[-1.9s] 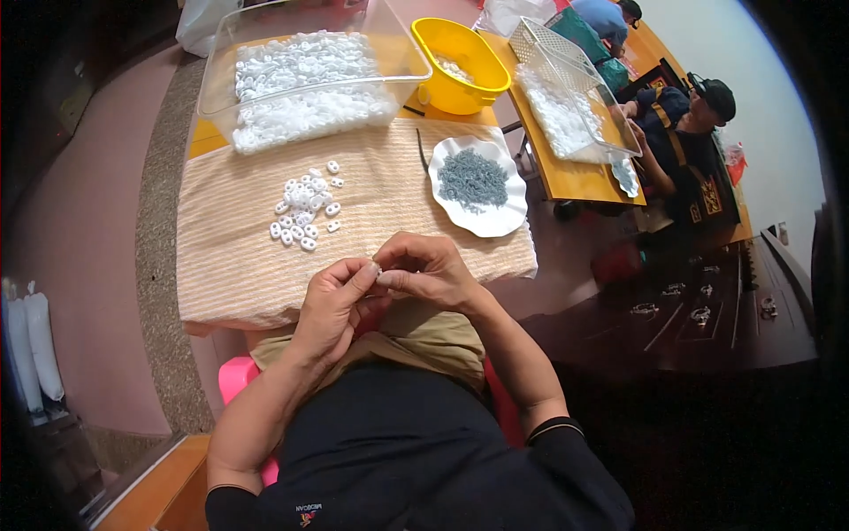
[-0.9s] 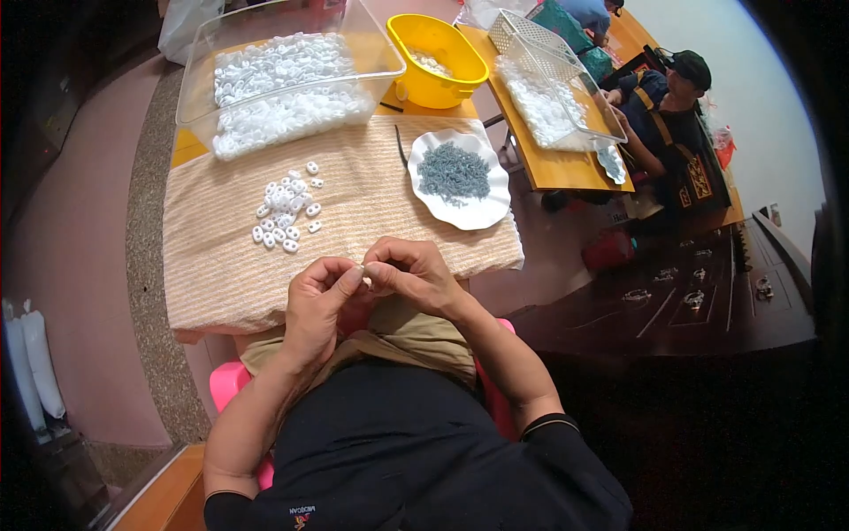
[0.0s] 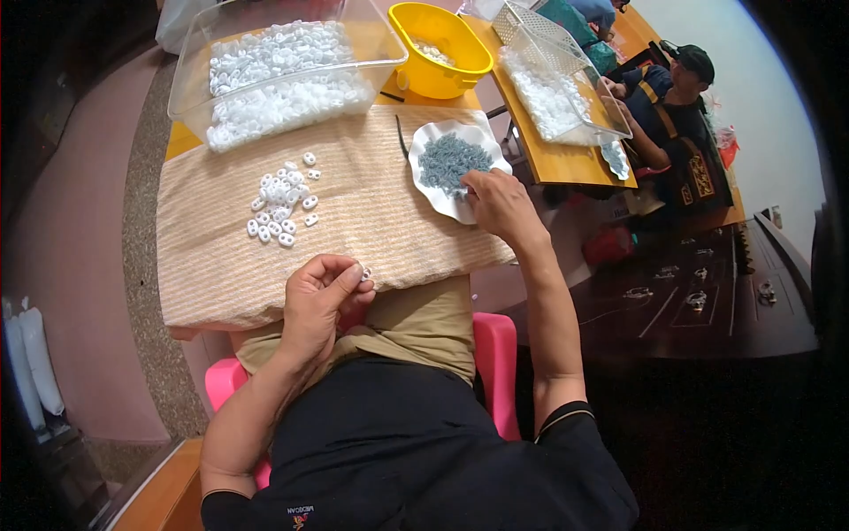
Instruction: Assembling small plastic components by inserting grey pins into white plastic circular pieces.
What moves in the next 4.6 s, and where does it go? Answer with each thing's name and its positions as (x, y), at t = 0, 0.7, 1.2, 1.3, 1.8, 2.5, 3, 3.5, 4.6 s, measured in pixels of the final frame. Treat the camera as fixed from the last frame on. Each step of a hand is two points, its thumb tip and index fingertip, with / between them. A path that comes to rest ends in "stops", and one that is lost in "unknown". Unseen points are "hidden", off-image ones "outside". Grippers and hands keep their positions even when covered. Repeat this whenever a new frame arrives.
small white two-ring plastic insert: hidden (366, 274) (367, 270) (366, 270) (368, 272) (368, 273) (366, 275) (366, 270) (345, 256)
tiny grey spring pin: hidden hidden hidden hidden hidden (373, 271) (371, 269) (370, 268) (351, 251)
right hand: (476, 194)/(471, 183) (472, 198)/(468, 190) (381, 267)/(376, 263) (378, 269)/(372, 266) (379, 270)/(374, 268) (380, 271)/(376, 271) (376, 277)/(372, 276) (376, 270)/(371, 269) (339, 203)/(330, 192)

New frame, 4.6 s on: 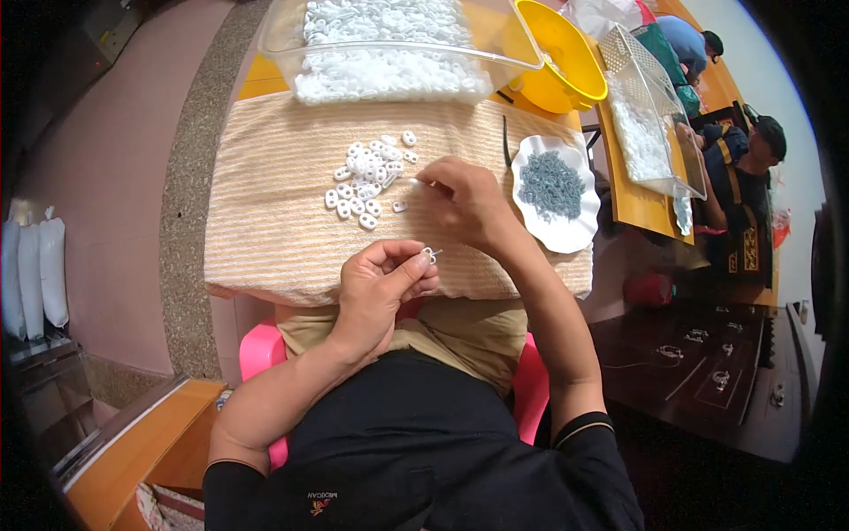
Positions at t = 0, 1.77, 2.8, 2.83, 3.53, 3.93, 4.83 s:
white oval two-hole plastic shell: (415, 182) hidden (450, 244) (450, 244) (448, 249) (448, 251) (442, 255)
right hand: (431, 194)/(423, 180) (467, 246)/(456, 225) (455, 260)/(443, 237) (455, 261)/(443, 237) (455, 266)/(442, 243) (453, 268)/(441, 243) (449, 268)/(435, 250)

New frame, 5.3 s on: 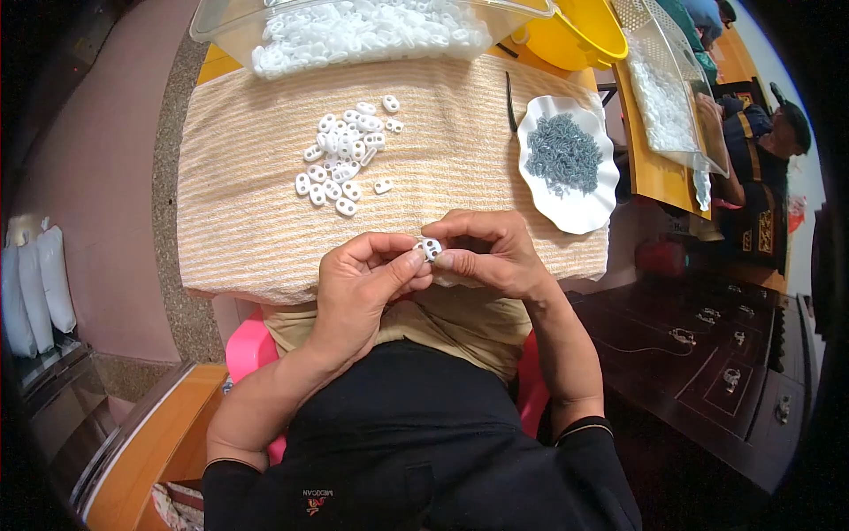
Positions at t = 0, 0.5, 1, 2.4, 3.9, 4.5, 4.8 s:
white oval two-hole plastic shell: (431, 250) (434, 253) (434, 264) (619, 22) hidden hidden hidden
small white two-ring plastic insert: (393, 125) (393, 125) (393, 125) (393, 125) hidden (422, 237) (427, 242)
right hand: (441, 263)/(425, 237) (442, 264)/(423, 239) (443, 277)/(426, 250) (632, 28)/(639, 22) (426, 240)/(415, 224) (547, 209)/(550, 196) (578, 192)/(575, 180)

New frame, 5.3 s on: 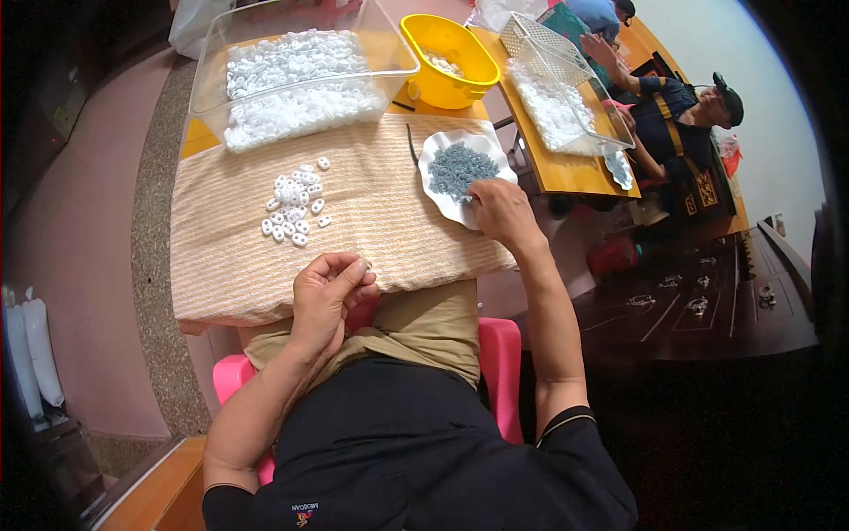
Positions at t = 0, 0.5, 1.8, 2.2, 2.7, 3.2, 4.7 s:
tiny grey spring pin: hidden hidden (382, 265) (383, 267) (384, 269) (385, 270) (362, 249)
right hand: (479, 198)/(476, 194) (485, 199)/(480, 191) (389, 268)/(384, 265) (390, 269)/(385, 266) (390, 274)/(384, 271) (392, 269)/(385, 271) (333, 166)/(332, 156)

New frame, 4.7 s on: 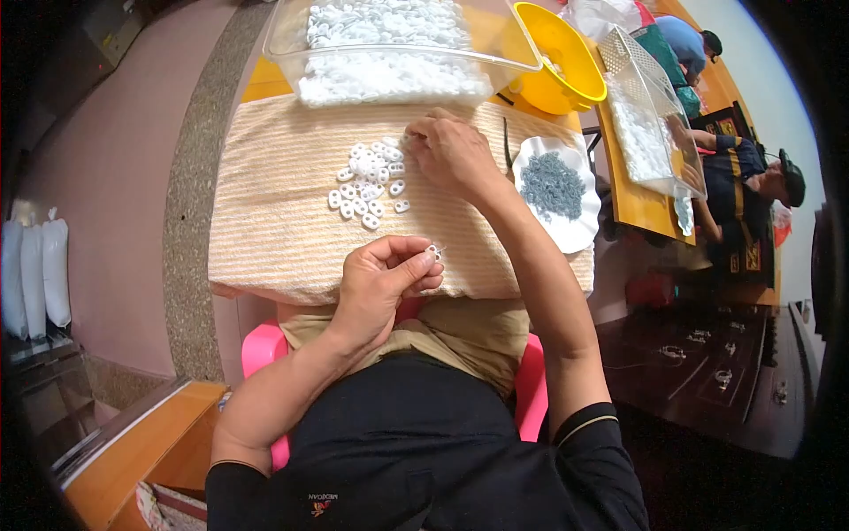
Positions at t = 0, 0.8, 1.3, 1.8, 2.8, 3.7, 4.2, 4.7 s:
white oval two-hole plastic shell: (406, 139) (461, 195) (463, 194) (458, 201) (454, 224) (444, 232) stops
right hand: (418, 144)/(418, 132) (464, 201)/(457, 188) (461, 207)/(455, 193) (459, 215)/(461, 205) (460, 242)/(451, 221) (448, 255)/(435, 230) stops

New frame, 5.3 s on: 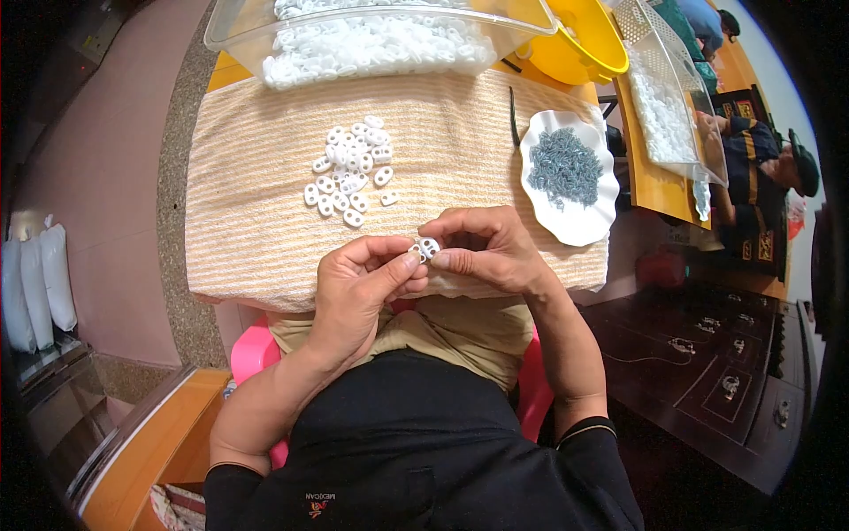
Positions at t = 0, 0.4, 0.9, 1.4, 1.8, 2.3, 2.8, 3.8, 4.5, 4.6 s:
white oval two-hole plastic shell: (428, 247) (427, 251) (426, 251) (423, 260) (420, 268) (431, 261) (597, 77) hidden hidden hidden
left hand: (409, 257)/(415, 245) (411, 261)/(413, 247) (409, 258)/(412, 248) (414, 267)/(399, 244) (414, 273)/(391, 257) (415, 268)/(401, 259) (422, 266)/(420, 260) (427, 264)/(426, 263) (420, 257)/(419, 257) (418, 255)/(417, 254)
right hand: (437, 260)/(422, 235) (436, 263)/(419, 237) (436, 262)/(416, 238) (436, 276)/(414, 247) (428, 286)/(409, 255) (432, 278)/(426, 262) (599, 81)/(597, 75) (405, 179)/(395, 169) (407, 204)/(401, 193) (409, 202)/(405, 192)

